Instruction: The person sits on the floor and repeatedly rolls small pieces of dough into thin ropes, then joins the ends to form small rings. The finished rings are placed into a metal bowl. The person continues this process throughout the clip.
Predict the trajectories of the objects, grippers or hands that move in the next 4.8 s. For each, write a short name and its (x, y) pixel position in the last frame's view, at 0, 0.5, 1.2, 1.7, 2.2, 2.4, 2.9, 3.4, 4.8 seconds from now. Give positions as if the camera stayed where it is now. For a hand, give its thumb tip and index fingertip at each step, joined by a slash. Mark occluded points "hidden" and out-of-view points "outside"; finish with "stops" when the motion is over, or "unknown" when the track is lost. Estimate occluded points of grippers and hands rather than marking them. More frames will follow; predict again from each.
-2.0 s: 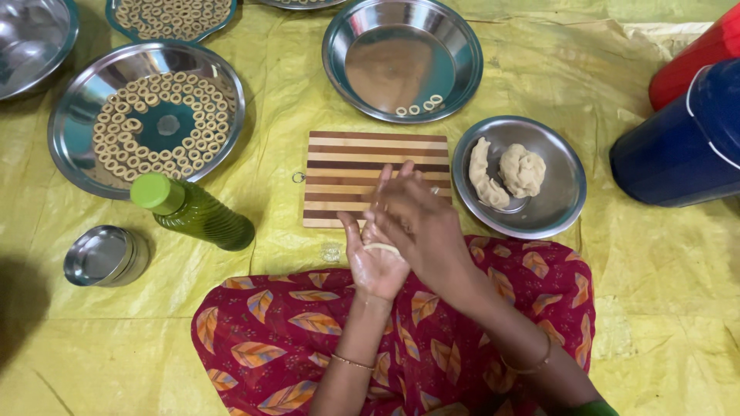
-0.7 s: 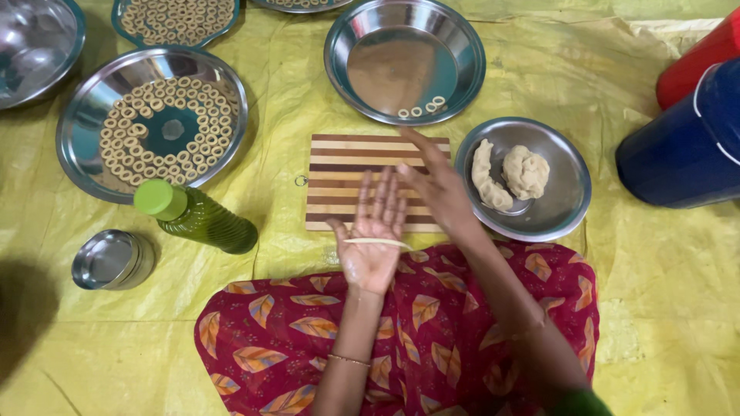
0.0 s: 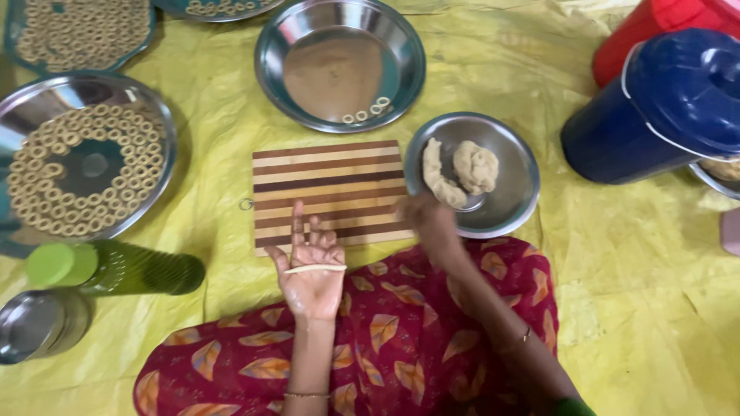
small dough piece: (316, 268) (332, 267) (381, 294) (365, 286) (355, 279) (351, 276) (352, 270) hidden (345, 273)
left hand: (265, 241)/(299, 202) (279, 235)/(324, 195) (332, 256)/(380, 213) (309, 250)/(363, 215) (301, 255)/(337, 216) (297, 254)/(345, 214) (301, 251)/(356, 218) (302, 250)/(342, 209) (283, 255)/(333, 205)
right hand: (404, 212)/(399, 210) (448, 192)/(445, 184) (359, 248)/(350, 205) (338, 209)/(330, 166) (309, 250)/(302, 210) (309, 229)/(296, 187) (312, 214)/(301, 174) (279, 302)/(266, 258) (337, 222)/(340, 188)

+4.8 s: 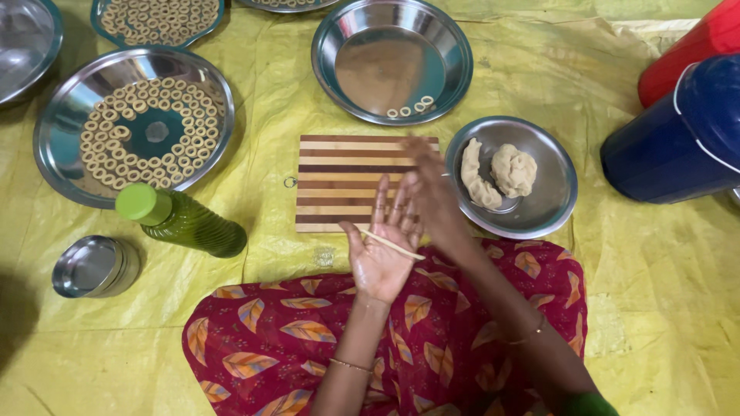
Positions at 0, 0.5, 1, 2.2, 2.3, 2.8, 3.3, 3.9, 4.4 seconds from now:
small dough piece: (391, 244) (414, 245) (471, 236) (453, 234) (452, 234) (445, 228) (447, 225) (457, 227) (461, 231)
left hand: (337, 219)/(385, 180) (373, 227)/(394, 190) (443, 237)/(453, 235) (446, 242)/(449, 232) (444, 240)/(446, 230) (444, 238)/(444, 228) (448, 236)/(450, 225) (452, 239)/(456, 229) (454, 242)/(461, 233)
right hand: (389, 194)/(392, 164) (412, 251)/(404, 243) (485, 234)/(482, 223) (461, 244)/(455, 228) (462, 244)/(457, 228) (458, 240)/(453, 229) (460, 241)/(455, 229) (467, 241)/(467, 226) (466, 240)/(467, 225)

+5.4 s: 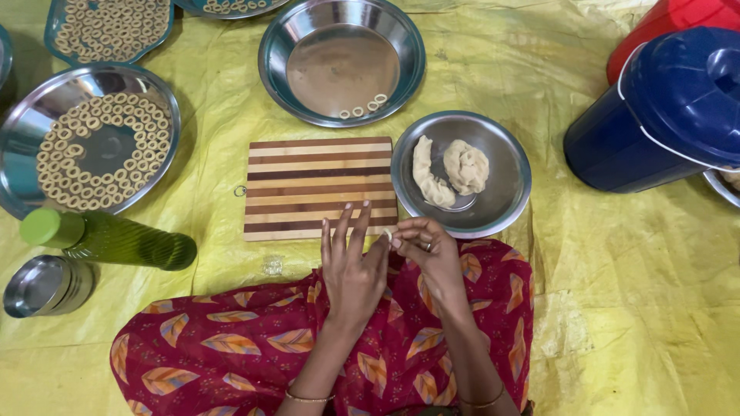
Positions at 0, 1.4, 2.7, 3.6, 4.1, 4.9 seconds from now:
small dough piece: (388, 236) (372, 244) (364, 245) stops
left hand: (384, 246)/(385, 242) (367, 246)/(365, 246) (348, 246)/(344, 229) (352, 251)/(341, 229) (354, 256)/(347, 234) (355, 260)/(348, 233)
right hand: (396, 242)/(399, 226) (443, 190)/(436, 182) (374, 247)/(365, 233) (373, 250)/(363, 236) stops

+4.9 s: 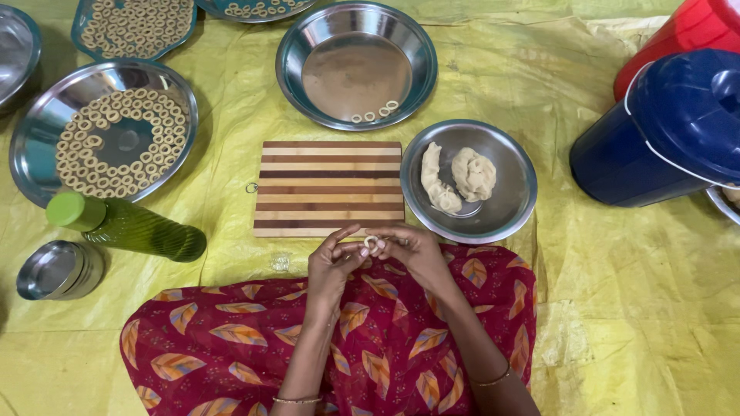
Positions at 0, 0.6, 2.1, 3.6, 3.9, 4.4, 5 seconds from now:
small dough piece: (371, 243) (372, 246) (359, 116) hidden (387, 113) stops
left hand: (363, 253)/(358, 227) (362, 248)/(354, 226) (283, 180)/(291, 176) (285, 178)/(291, 175) (284, 176)/(291, 173) (293, 193)/(300, 190) (411, 178)/(416, 177)
right hand: (380, 246)/(370, 231) (380, 247)/(370, 233) (366, 112)/(361, 110) (323, 120)/(335, 119) (338, 131)/(338, 131) (512, 190)/(510, 186) (447, 197)/(462, 190)

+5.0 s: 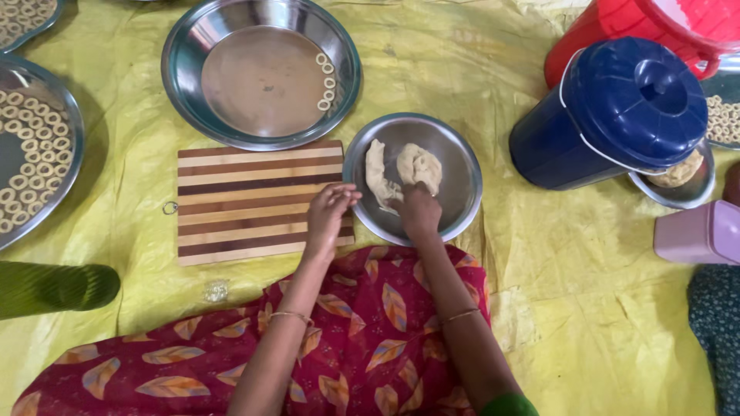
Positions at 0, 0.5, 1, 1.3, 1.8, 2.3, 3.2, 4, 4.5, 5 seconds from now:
small dough piece: hidden hidden hidden hidden hidden (420, 172) hidden (259, 323) (253, 307) (266, 274)
elongated dough lump: (377, 179) (382, 162) (391, 179) (400, 184) (399, 187) (381, 176) (387, 190) stops
left hand: (350, 192)/(356, 189) (380, 171)/(374, 149) (393, 177)/(386, 158) (401, 186)/(390, 157) (399, 189)/(390, 162) (394, 178)/(374, 152) (246, 286)/(274, 236) (216, 271)/(257, 231) (210, 283)/(243, 233) (222, 270)/(269, 231)
right hand: (389, 203)/(403, 194) (398, 201)/(400, 196) (427, 182)/(426, 174) (411, 185)/(410, 167) (413, 180)/(410, 170) (421, 181)/(421, 167) (262, 255)/(278, 218) (211, 313)/(208, 277) (199, 265)/(208, 215) (226, 208)/(232, 173)

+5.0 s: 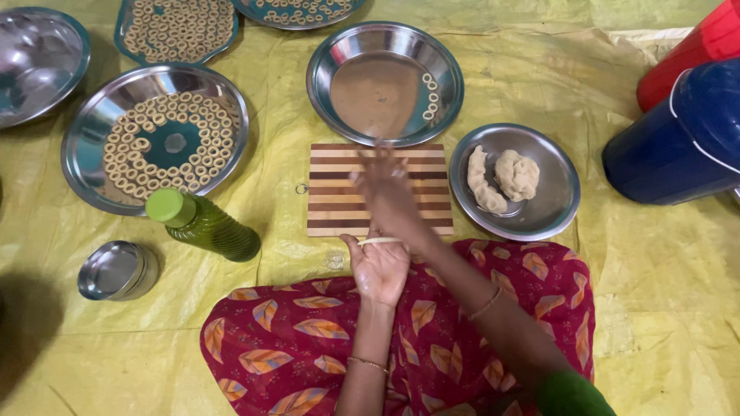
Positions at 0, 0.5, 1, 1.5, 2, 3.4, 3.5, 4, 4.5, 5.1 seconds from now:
small dough piece: (380, 240) (372, 237) hidden hidden hidden hidden hidden hidden (388, 268) (388, 266)
right hand: (361, 176)/(364, 152) (355, 180)/(366, 154) (342, 233)/(351, 199) (341, 251)/(368, 212) (344, 221)/(356, 179) (347, 238)/(358, 208) (346, 245)/(370, 212) (342, 229)/(353, 192) (359, 185)/(370, 154) (360, 180)/(369, 153)

